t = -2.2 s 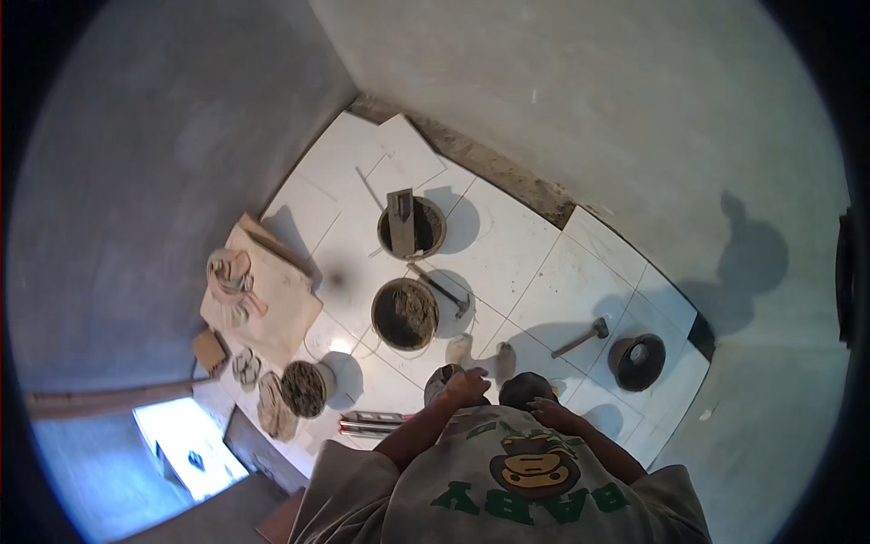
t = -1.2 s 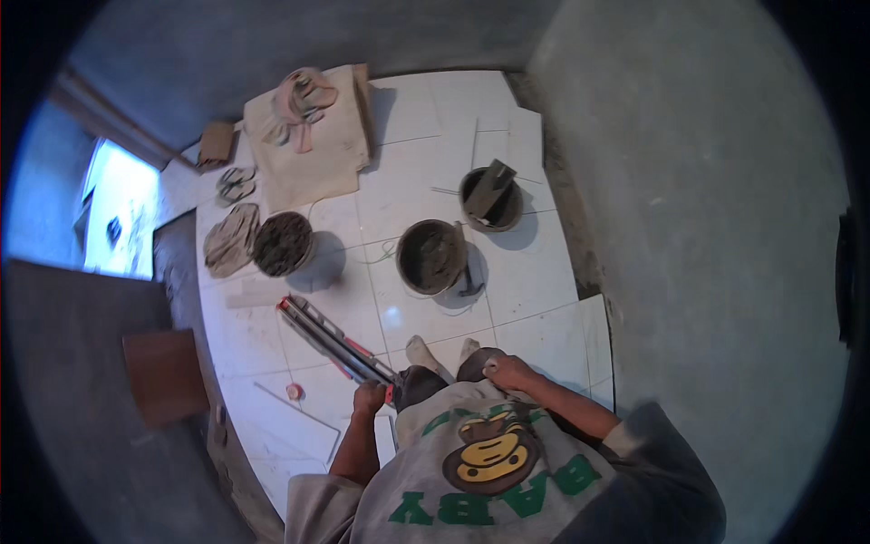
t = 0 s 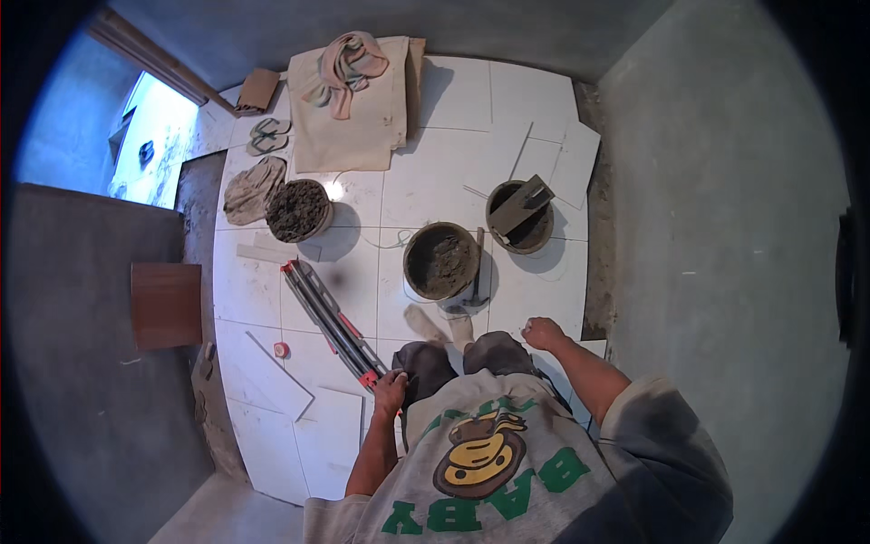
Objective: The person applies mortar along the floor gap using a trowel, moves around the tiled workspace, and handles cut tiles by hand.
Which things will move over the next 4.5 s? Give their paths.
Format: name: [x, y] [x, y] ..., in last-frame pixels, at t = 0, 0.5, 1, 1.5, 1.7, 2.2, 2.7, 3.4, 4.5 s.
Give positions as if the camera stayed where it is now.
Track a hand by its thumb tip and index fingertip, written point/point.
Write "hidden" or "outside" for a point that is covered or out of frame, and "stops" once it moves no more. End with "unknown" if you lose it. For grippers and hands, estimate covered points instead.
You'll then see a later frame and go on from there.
rectangular flat trowel: [519, 205] [519, 205] [519, 205] [519, 205] [519, 205] [519, 205] [519, 205] [520, 206] [411, 226]
left hand: [405, 375]/[404, 372] [361, 348]/[364, 348] [345, 352]/[348, 355] [350, 310]/[354, 313] [362, 292]/[365, 294] [359, 337]/[360, 339] [467, 322]/[466, 325] [489, 340]/[475, 337] [473, 337]/[463, 340]
right hand: [524, 331]/[529, 331] [484, 305]/[491, 307] [474, 279]/[483, 282] [503, 284]/[509, 288] [523, 307]/[528, 311] [534, 278]/[539, 284] [558, 252]/[560, 256] [538, 216]/[528, 204] [517, 269]/[521, 259]

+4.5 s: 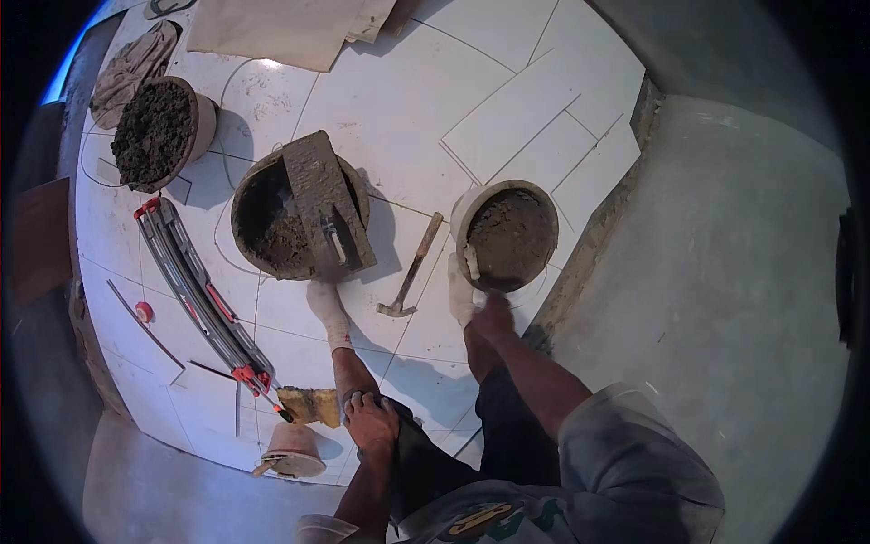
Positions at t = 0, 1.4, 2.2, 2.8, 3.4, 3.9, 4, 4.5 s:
dark bucket of wet mortar: [507, 237] [460, 161] [399, 89] stops
left hand: [385, 402]/[370, 397] [378, 389]/[362, 384] [374, 385]/[359, 378] [436, 400]/[417, 378] [338, 444]/[331, 429] [334, 462]/[322, 441] [322, 453]/[314, 434] [330, 431]/[323, 416]
right hand: [473, 307]/[483, 291] [497, 180]/[514, 181] [493, 276]/[500, 254] [592, 357]/[591, 344] [542, 419]/[552, 407] [464, 462]/[470, 446] [463, 470]/[465, 453] [488, 450]/[489, 429]

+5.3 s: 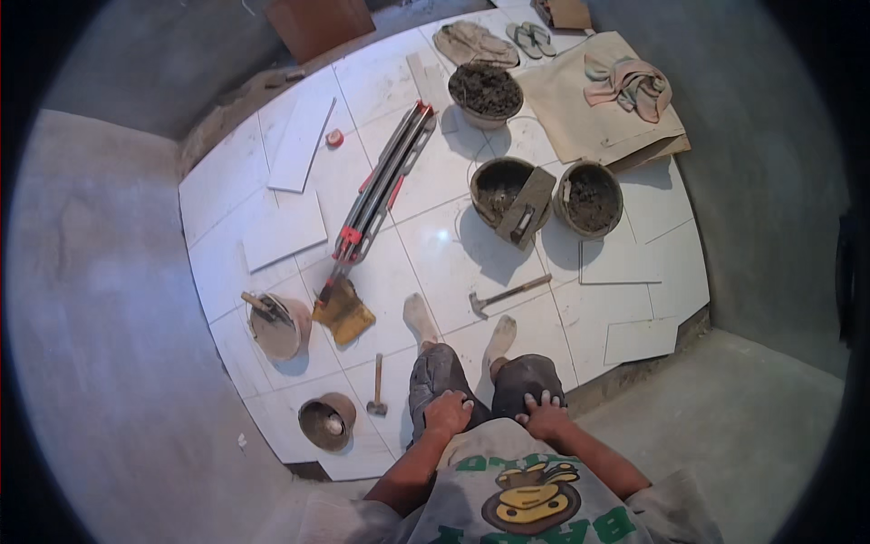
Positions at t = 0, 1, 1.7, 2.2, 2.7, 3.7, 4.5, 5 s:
left hand: [467, 401]/[461, 398] [337, 353]/[342, 356] [349, 296]/[356, 303] [344, 307]/[346, 308] [351, 295]/[356, 296] [263, 264]/[263, 267] [326, 342]/[330, 343] [361, 356]/[362, 358]
right hand: [519, 417]/[531, 395] [425, 342]/[431, 324] [438, 257]/[433, 259] [409, 234]/[408, 236] [374, 259]/[386, 251] [292, 216]/[297, 198] [427, 340]/[431, 317] [441, 372]/[452, 359]

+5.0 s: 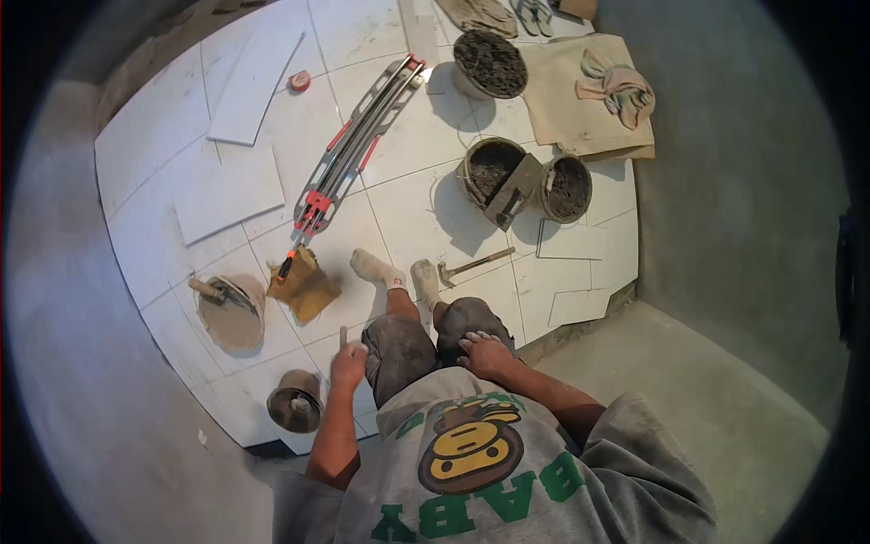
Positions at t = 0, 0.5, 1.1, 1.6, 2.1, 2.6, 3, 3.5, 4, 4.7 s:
left hand: [363, 348]/[358, 347] [379, 372]/[378, 370] [389, 365]/[384, 361] [339, 366]/[339, 369] [342, 359]/[347, 367] [336, 321]/[338, 322] [343, 346]/[340, 346] [328, 355]/[330, 357] [298, 223]/[300, 223] [170, 150]/[180, 156]
right hand: [461, 360]/[464, 343] [489, 364]/[490, 351] [499, 366]/[503, 356] [489, 360]/[494, 350] [496, 346]/[503, 336] [515, 338]/[520, 330] [488, 348]/[491, 332] [453, 268]/[454, 263] [464, 190]/[448, 187] outside

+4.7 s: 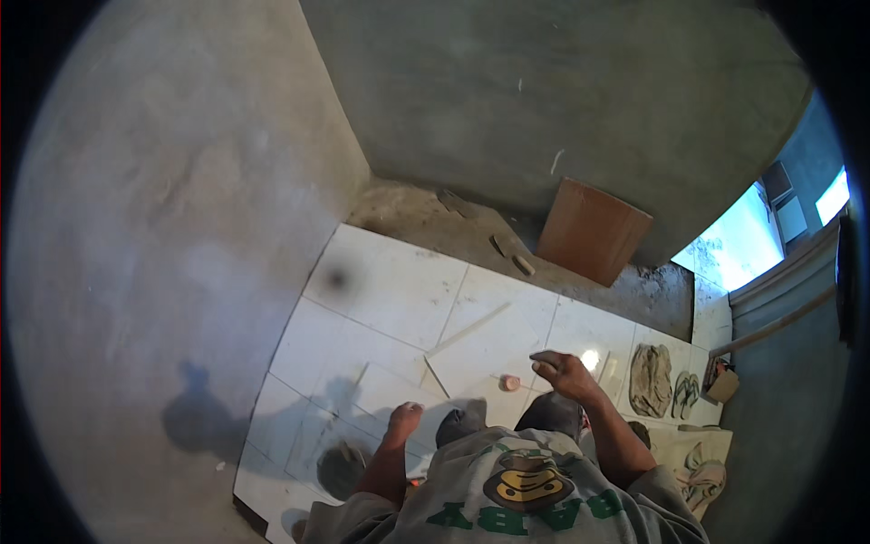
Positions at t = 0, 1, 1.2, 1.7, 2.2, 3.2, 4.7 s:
left hand: [420, 406]/[420, 408] [418, 218]/[419, 224] [423, 209]/[425, 215] [409, 204]/[410, 211] [383, 192]/[383, 199] [386, 153]/[393, 166] [461, 159]/[481, 169]
right hand: [537, 370]/[536, 363] [430, 29]/[420, 19] [419, 28]/[416, 23] [392, 31]/[389, 23] [407, 73]/[407, 71] [409, 273]/[416, 278] [385, 337]/[391, 342]

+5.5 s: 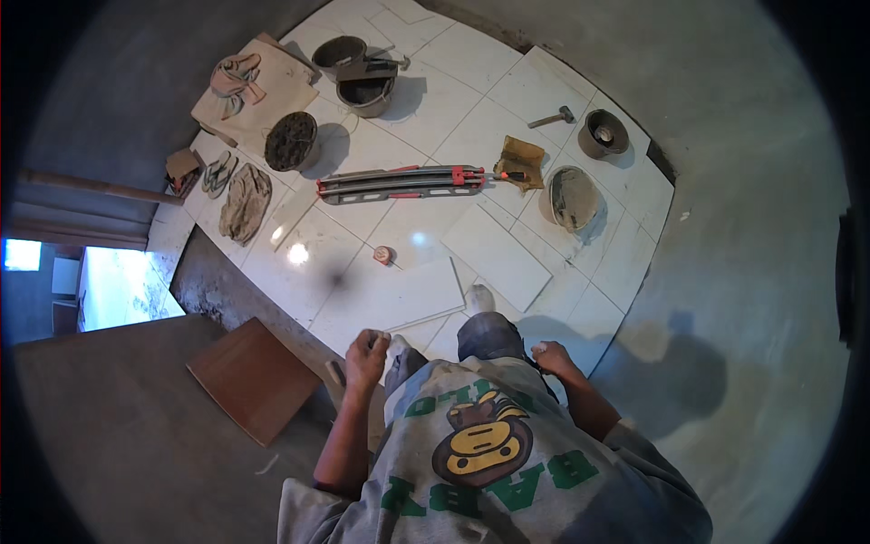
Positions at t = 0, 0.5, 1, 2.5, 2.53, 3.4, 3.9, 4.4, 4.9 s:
pale pink bucket with a trowel inside: [571, 199] [571, 199] [571, 199] [571, 199] [571, 199] [584, 186] [563, 198] stops
left hand: [385, 336]/[382, 341] [467, 313]/[464, 317] [414, 362]/[415, 364] [505, 216]/[500, 221] [492, 224]/[488, 230] [509, 293]/[509, 302] [515, 325]/[521, 326] [546, 307]/[547, 308] [535, 310]/[532, 314]
right hand: [536, 352]/[535, 359] [589, 276]/[584, 277] [576, 294]/[573, 293] [637, 263]/[635, 268] [632, 271]/[631, 276] [584, 206]/[581, 205] [466, 225]/[456, 213] [484, 227]/[483, 215] [468, 219]/[470, 210]

